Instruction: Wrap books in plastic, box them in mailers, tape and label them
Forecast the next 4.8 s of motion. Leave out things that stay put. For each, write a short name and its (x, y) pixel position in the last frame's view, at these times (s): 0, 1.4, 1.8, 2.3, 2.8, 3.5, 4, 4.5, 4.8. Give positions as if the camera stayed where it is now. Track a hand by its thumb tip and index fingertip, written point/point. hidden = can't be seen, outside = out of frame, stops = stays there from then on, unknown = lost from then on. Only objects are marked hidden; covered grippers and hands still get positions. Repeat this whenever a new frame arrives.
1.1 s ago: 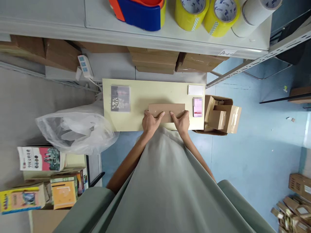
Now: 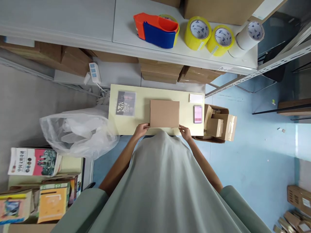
plastic-wrapped book: (126, 103) (126, 103) (126, 103) (126, 103) (126, 103) (116, 99) (135, 98) (172, 92) (174, 107)
left hand: (151, 126)/(152, 123) (150, 107)/(150, 107) (146, 107)/(146, 110) (142, 103)/(144, 105) (139, 107)/(129, 103) (117, 104)/(117, 103) (133, 105)/(133, 102) (166, 101)/(154, 80) (171, 101)/(175, 100)
right hand: (178, 126)/(177, 125) (182, 108)/(182, 115) (186, 109)/(189, 117) (188, 108)/(187, 110) (187, 117)/(187, 118) (171, 112)/(171, 112) (150, 108)/(150, 101) (182, 100)/(180, 94) (180, 104)/(175, 100)

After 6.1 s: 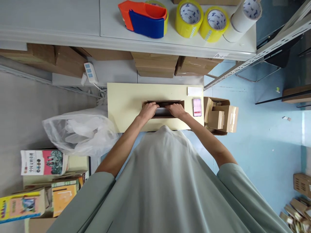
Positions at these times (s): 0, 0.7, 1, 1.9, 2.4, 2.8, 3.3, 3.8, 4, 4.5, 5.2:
left hand: (155, 109)/(159, 109) (149, 114)/(138, 100) (149, 114)/(144, 99) (151, 115)/(150, 106) (160, 113)/(159, 106) (160, 115)/(148, 96) (161, 109)/(156, 100) (160, 107)/(157, 102) (160, 109)/(157, 105) (159, 104)/(156, 103) (163, 103)/(156, 98)
right hand: (169, 109)/(166, 106) (180, 110)/(181, 110) (179, 109)/(178, 108) (180, 97)/(178, 103) (177, 96)/(179, 103) (179, 98)/(181, 102) (178, 104)/(181, 105) (179, 107)/(179, 107) (179, 108)/(178, 110) (176, 104)/(176, 106) (171, 103)/(175, 100)

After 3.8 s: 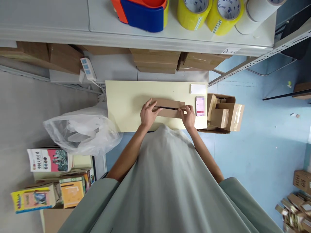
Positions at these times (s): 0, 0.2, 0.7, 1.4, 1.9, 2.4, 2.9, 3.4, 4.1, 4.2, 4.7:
small brown cardboard mailer box: (168, 108) (167, 109) (167, 108) (166, 108) (166, 110) (165, 111) (159, 112) (159, 112) (159, 112) (159, 112) (152, 111)
orange and blue tape dispenser: (141, 12) (141, 12) (141, 12) (141, 12) (141, 12) (141, 12) (138, 5) (142, 43) (121, 98) (121, 100) (142, 115)
left hand: (161, 108)/(158, 102) (160, 109)/(158, 105) (160, 105)/(157, 104) (164, 104)/(157, 98) (161, 106)/(156, 101) (158, 104)/(155, 98) (123, 59)/(125, 47) (77, 85)/(78, 72) (82, 105)/(93, 102) (82, 104)/(95, 104) (122, 109)/(132, 111)
right hand: (181, 108)/(180, 107) (180, 110)/(179, 111) (178, 105)/(178, 106) (173, 103)/(177, 99) (173, 104)/(174, 101) (174, 103)/(175, 100) (138, 23)/outside (134, 60)/(147, 46) (131, 110)/(133, 96) (131, 112)/(135, 98) (134, 118)/(149, 115)

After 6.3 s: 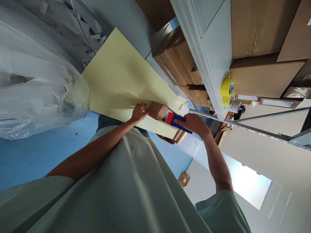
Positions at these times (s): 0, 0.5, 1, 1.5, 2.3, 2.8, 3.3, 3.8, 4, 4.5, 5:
small brown cardboard mailer box: (156, 111) (158, 112) (160, 114) (162, 117) (160, 115) (157, 115) (155, 114) (158, 116) stops
orange and blue tape dispenser: (176, 120) (174, 120) (176, 123) (173, 124) (173, 122) (166, 120) (164, 120) (181, 125) (181, 126) (174, 124) (170, 122)
left hand: (149, 112)/(148, 105) (166, 124)/(164, 109) (166, 126)/(173, 110) (162, 118)/(165, 116) (160, 121)/(163, 113) (163, 119)/(163, 110) (166, 110)/(160, 100) stops
right hand: (173, 119)/(184, 124) (172, 120)/(182, 124) (173, 122)/(184, 127) (169, 124)/(181, 128) (175, 124)/(180, 125) (173, 123)/(174, 122) (174, 123)/(174, 122) (187, 128)/(189, 129) (188, 129)/(189, 130) (182, 126)/(182, 126) (178, 126)/(177, 126)

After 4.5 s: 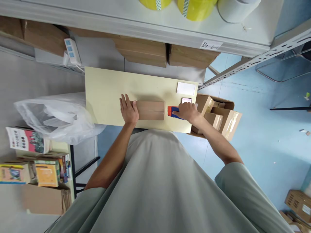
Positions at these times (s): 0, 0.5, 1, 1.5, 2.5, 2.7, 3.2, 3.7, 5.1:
small brown cardboard mailer box: (147, 111) (148, 110) (146, 110) (137, 110) (122, 105) (123, 105) (125, 105) (125, 105) (128, 105)
orange and blue tape dispenser: (176, 112) (174, 112) (171, 106) (159, 109) (155, 128) (155, 126) (154, 119) (156, 117) (161, 107)
left hand: (135, 100)/(127, 94) (134, 101)/(126, 94) (139, 102)/(123, 95) (131, 109)/(124, 106) (136, 107)/(138, 96) (140, 106)/(143, 96) (142, 103)/(143, 93) (143, 103)/(144, 94) (144, 111)/(149, 109)
right hand: (173, 113)/(180, 111) (170, 113)/(176, 114) (169, 105)/(170, 110) (158, 107)/(159, 113) (150, 133)/(158, 128) (151, 131)/(158, 125) (152, 125)/(157, 118) (154, 123)/(159, 115) (160, 111)/(163, 106)

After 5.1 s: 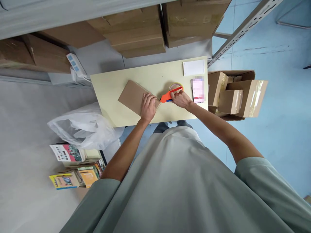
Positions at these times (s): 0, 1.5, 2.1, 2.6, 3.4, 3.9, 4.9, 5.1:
small brown cardboard mailer box: (138, 100) (133, 102) (131, 108) (134, 107) (139, 107) (141, 109) (140, 108) (138, 110)
orange and blue tape dispenser: (171, 95) (158, 81) (160, 104) (168, 99) (164, 105) (167, 99) (160, 84) (155, 82)
left hand: (155, 101)/(159, 99) (145, 96)/(145, 91) (142, 101)/(140, 95) (150, 109)/(150, 103) (144, 95)/(140, 88) (154, 105)/(154, 96) stops
right hand: (171, 99)/(173, 93) (161, 84)/(158, 83) (163, 107)/(160, 105) (172, 102)/(169, 100) (169, 108)/(164, 105) (171, 102)/(168, 100) (154, 89)/(156, 93) (153, 88)/(154, 90)

